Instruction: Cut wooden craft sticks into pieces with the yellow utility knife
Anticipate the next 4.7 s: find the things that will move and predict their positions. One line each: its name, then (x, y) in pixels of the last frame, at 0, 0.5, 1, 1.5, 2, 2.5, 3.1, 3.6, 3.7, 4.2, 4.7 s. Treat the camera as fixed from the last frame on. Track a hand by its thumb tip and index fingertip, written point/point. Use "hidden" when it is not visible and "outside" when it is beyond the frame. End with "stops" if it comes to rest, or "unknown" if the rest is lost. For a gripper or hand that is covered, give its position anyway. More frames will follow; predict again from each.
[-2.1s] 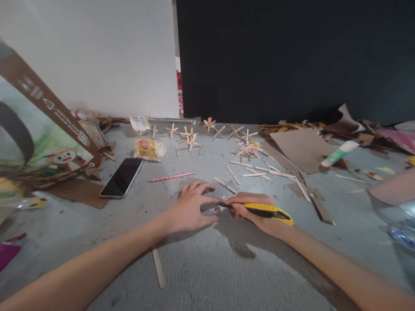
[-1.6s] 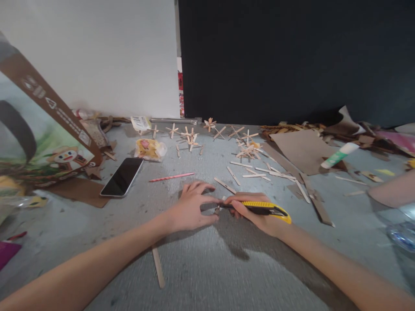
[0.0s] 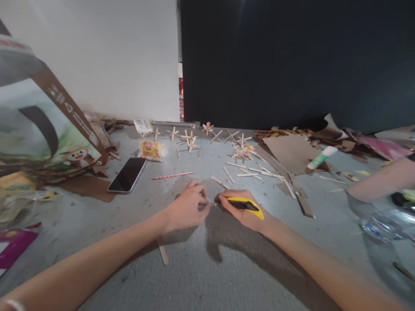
yellow utility knife: (241, 205) (242, 207) (243, 207) (245, 208) (252, 199) (260, 205) (251, 217) stops
short wooden craft stick piece: (213, 203) (214, 200) (210, 203) (214, 206) (217, 197) (220, 188) (218, 182) stops
left hand: (211, 206)/(203, 219) (204, 201)/(216, 198) (199, 198)/(203, 208) (202, 204)/(209, 216) (210, 203)/(209, 209) (223, 191)/(224, 189) (227, 189)/(218, 189) (226, 190)/(216, 192) (224, 190)/(215, 192) (223, 191)/(219, 183) (223, 191)/(219, 182)
right hand: (219, 197)/(221, 210) (220, 199)/(219, 210) (221, 199)/(219, 209) (225, 199)/(219, 206) (235, 185)/(226, 189) (241, 192)/(235, 186) (235, 202)/(228, 192) (235, 202)/(228, 193) (234, 202)/(226, 193) stops

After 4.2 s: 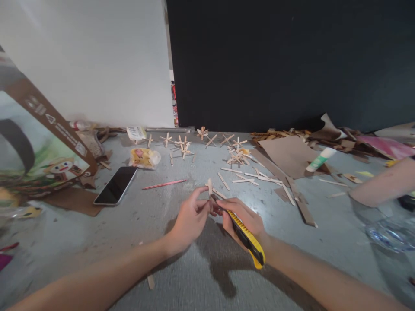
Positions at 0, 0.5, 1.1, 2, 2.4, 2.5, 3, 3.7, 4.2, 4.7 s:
yellow utility knife: (241, 232) (242, 231) (240, 230) (243, 219) (245, 220) (246, 223) (246, 216) (238, 217) (225, 200) (231, 198)
short wooden craft stick piece: (210, 191) (211, 190) (212, 191) (208, 190) (205, 188) (204, 186) (211, 196) (201, 191) (203, 186) (210, 189)
left hand: (216, 202)/(212, 192) (216, 203)/(212, 192) (212, 205)/(213, 192) (215, 198)/(209, 189) (214, 196)/(207, 190) (213, 194)/(206, 191) (215, 197)/(212, 200) (208, 189)/(205, 196) (208, 189)/(206, 195) (212, 192)/(209, 199)
right hand: (226, 213)/(215, 204) (226, 213)/(214, 204) (225, 213)/(213, 205) (225, 204)/(218, 200) (226, 207)/(218, 203) (227, 208)/(219, 202) (233, 202)/(225, 189) (222, 202)/(216, 198) (232, 193)/(224, 185) (230, 201)/(218, 191)

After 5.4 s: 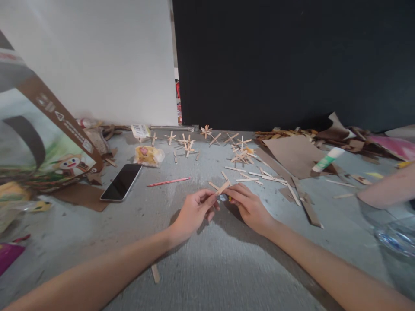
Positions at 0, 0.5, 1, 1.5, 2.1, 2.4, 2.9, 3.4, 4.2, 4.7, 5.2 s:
left hand: (220, 193)/(219, 201) (220, 194)/(218, 201) (220, 194)/(218, 202) (221, 194)/(218, 203) (221, 195)/(218, 205) (220, 195)/(218, 206) (221, 195)/(218, 208) (220, 196)/(217, 210) (221, 197)/(217, 211) (218, 192)/(215, 205) (219, 193)/(217, 199)

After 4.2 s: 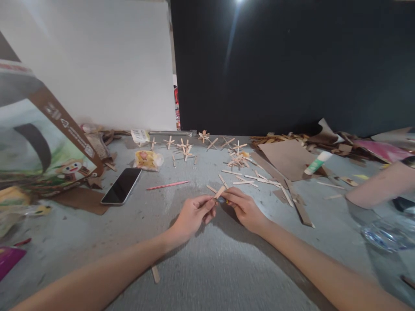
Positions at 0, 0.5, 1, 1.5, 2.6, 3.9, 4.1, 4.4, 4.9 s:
yellow utility knife: (225, 201) (225, 198) (226, 199) (227, 199) (230, 225) (229, 229) (229, 228) (231, 228) (233, 229)
short wooden craft stick piece: (219, 194) (215, 189) (215, 188) (213, 190) (210, 188) (212, 190) stops
left hand: (218, 198)/(214, 212) (215, 194)/(213, 207) (216, 195)/(215, 201) (217, 196)/(212, 197) (214, 196)/(208, 198) (215, 196)/(210, 204) (214, 197)/(213, 195) (213, 200)/(216, 194) (213, 202)/(217, 198)
right hand: (229, 200)/(214, 199) (229, 197)/(216, 195) (229, 198)/(216, 195) (230, 198)/(218, 195) (217, 204)/(222, 217) (216, 203)/(218, 215) (216, 203)/(220, 218) (215, 204)/(219, 218) (215, 205)/(217, 217)

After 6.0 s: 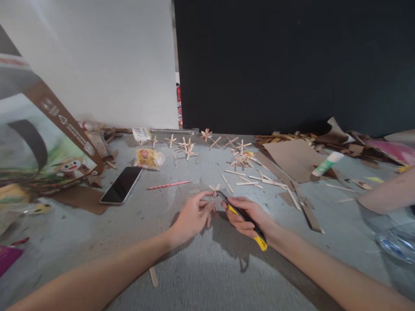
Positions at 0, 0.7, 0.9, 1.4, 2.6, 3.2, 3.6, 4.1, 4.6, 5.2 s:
yellow utility knife: (245, 219) (237, 203) (237, 213) (231, 204) (231, 207) (229, 209) (226, 222) (226, 226) (241, 196) (239, 194)
short wooden craft stick piece: (215, 193) (218, 202) (210, 198) (205, 188) (211, 186) (210, 187) (209, 187) (207, 184) (210, 185) (219, 199)
left hand: (219, 200)/(217, 197) (221, 200)/(216, 206) (223, 201)/(217, 208) (215, 196)/(211, 201) (213, 194)/(213, 207) (211, 196)/(212, 210) (211, 197)/(211, 211) (211, 195)/(210, 210) (214, 192)/(212, 205) (216, 199)/(217, 209)
right hand: (226, 198)/(223, 208) (220, 198)/(231, 209) (220, 199)/(229, 212) (228, 205)/(224, 199) (228, 205)/(216, 194) (224, 208)/(213, 198) (216, 208)/(209, 207) (218, 206)/(209, 209) (233, 195)/(227, 187) (227, 196)/(230, 203)

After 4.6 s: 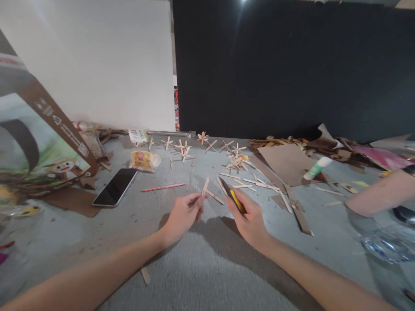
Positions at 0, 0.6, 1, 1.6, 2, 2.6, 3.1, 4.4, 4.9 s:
yellow utility knife: (235, 200) (232, 197) (233, 198) (231, 202) (235, 199) (228, 199) (224, 205) (222, 210) (218, 215)
short wooden craft stick piece: (205, 188) (213, 202) (213, 202) (212, 203) (217, 206) (203, 201) (203, 195) (205, 190) (203, 188)
left hand: (208, 195)/(207, 208) (210, 202)/(211, 212) (209, 201)/(209, 212) (206, 198)/(207, 211) (216, 214)/(210, 227) (209, 204)/(207, 209) (209, 202)/(210, 209) (203, 198)/(206, 205) (204, 198)/(206, 202)
right hand: (226, 199)/(222, 191) (221, 199)/(224, 206) (221, 200)/(224, 206) (220, 203)/(225, 211) (224, 199)/(226, 208) (220, 202)/(225, 211) (217, 207)/(220, 210) (223, 214)/(212, 196) (217, 213)/(208, 201)

